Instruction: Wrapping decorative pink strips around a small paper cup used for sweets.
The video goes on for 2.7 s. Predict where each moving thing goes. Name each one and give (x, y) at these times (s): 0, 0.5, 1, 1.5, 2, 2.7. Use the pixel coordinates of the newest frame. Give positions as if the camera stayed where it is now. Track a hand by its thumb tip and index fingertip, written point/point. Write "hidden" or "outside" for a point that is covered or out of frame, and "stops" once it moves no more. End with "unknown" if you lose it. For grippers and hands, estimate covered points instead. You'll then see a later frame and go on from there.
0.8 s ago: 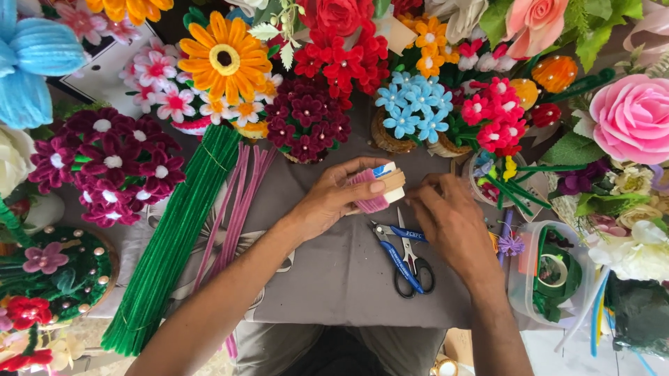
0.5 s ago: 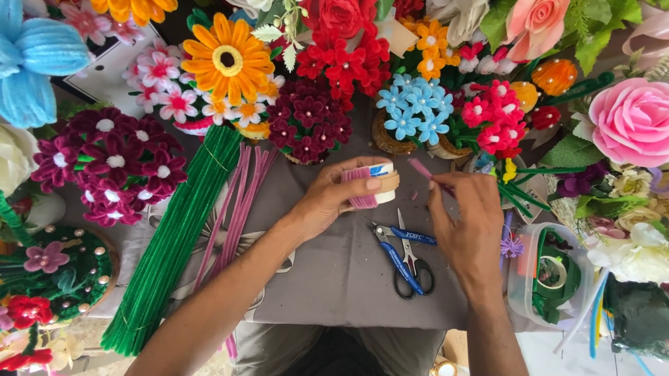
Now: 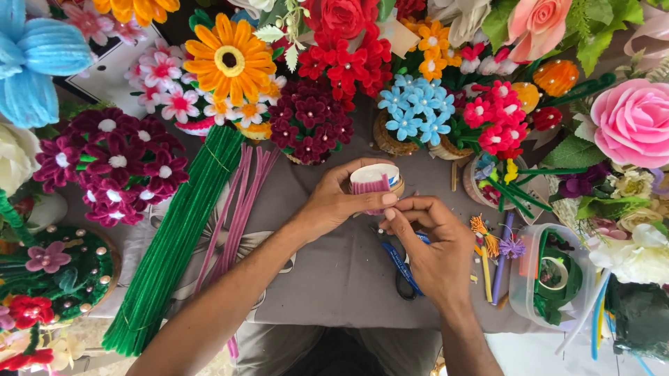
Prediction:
short pink pipe cleaner strip: (389, 217) (392, 226) (393, 229) (393, 230) (385, 225) (383, 236)
left hand: (390, 200)/(389, 164) (390, 205)/(393, 168) (391, 206)/(394, 170) (392, 209)/(392, 173) (391, 203)/(392, 173) (391, 210)/(397, 187)
right hand: (385, 212)/(390, 207) (383, 218)/(386, 216) (384, 217)/(384, 214) (385, 217)/(385, 214) (402, 204)/(404, 197) (394, 203)/(392, 194)

